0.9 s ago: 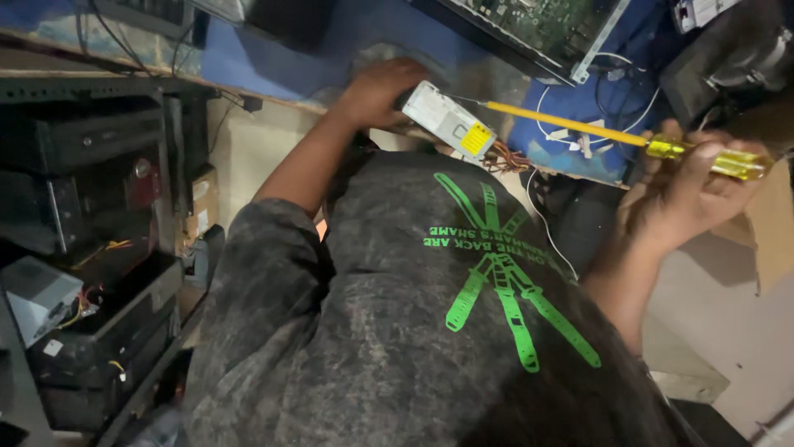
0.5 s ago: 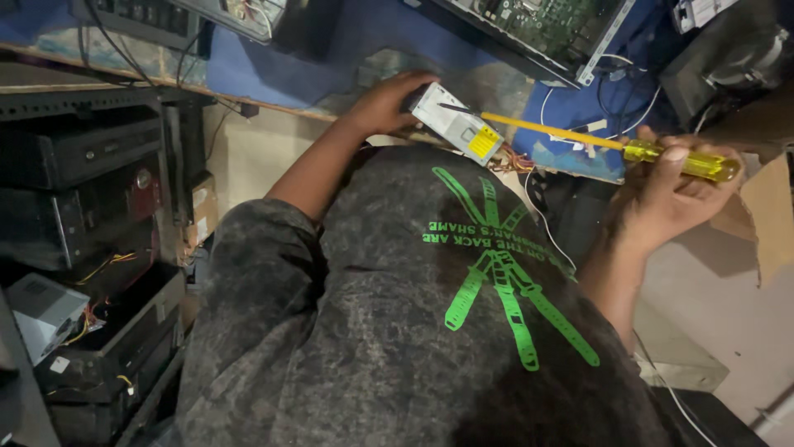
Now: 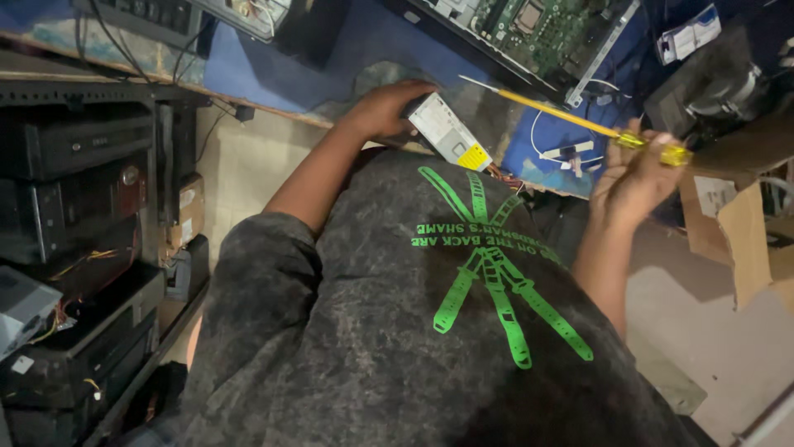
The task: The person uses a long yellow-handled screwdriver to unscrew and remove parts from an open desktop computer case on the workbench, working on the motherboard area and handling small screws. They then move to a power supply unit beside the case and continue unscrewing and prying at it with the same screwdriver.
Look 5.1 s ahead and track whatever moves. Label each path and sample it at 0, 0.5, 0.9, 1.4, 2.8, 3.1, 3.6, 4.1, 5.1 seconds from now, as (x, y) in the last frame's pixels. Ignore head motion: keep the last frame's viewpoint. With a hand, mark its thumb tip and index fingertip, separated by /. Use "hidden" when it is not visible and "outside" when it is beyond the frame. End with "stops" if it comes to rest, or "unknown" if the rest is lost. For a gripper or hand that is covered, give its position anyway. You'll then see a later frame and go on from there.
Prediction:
long yellow-handled screwdriver: (577, 120) (545, 117) (534, 120) (538, 121) (561, 183) (572, 184) (572, 185) (559, 192) (529, 220)
silver power supply unit with yellow label: (449, 133) (445, 130) (443, 132) (446, 142) (447, 159) (450, 161) (454, 160) (458, 153) (463, 152)
left hand: (416, 136)/(441, 85) (443, 140)/(429, 82) (441, 136)/(436, 81) (421, 149)/(444, 113) (427, 135)/(451, 138) (401, 168)/(454, 138) (402, 167)/(453, 137) (409, 156)/(464, 128) (405, 153)/(464, 128)
right hand: (664, 138)/(669, 138) (631, 139)/(620, 139) (619, 136)/(609, 137) (627, 137)/(615, 139) (650, 219)/(633, 216) (662, 219)/(651, 214) (667, 215)/(648, 213) (655, 223)/(647, 221) (603, 247)/(618, 252)

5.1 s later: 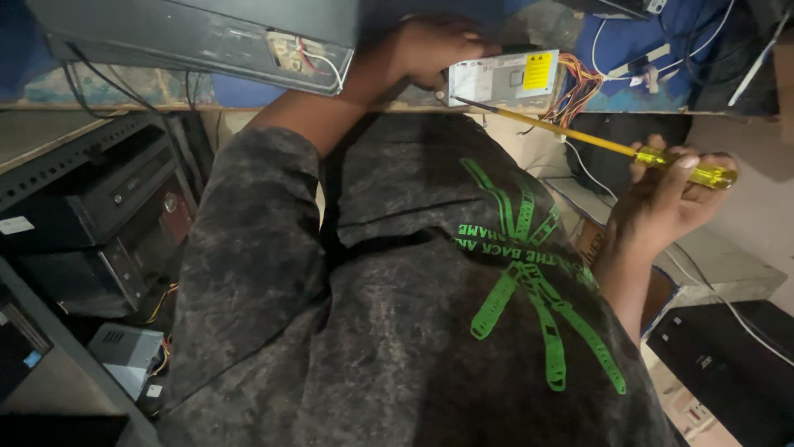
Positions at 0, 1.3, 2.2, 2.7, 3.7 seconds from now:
long yellow-handled screwdriver: (595, 142) (578, 146) (516, 154) (529, 138) (527, 137)
left hand: (436, 95)/(499, 50) (446, 85)/(506, 43) (455, 85)/(518, 40) (451, 81)/(503, 47) (478, 89)/(485, 23)
right hand: (691, 157)/(707, 157) (615, 169)/(671, 157) (558, 190)/(562, 188) (574, 167)/(590, 158) (568, 166)/(592, 174)

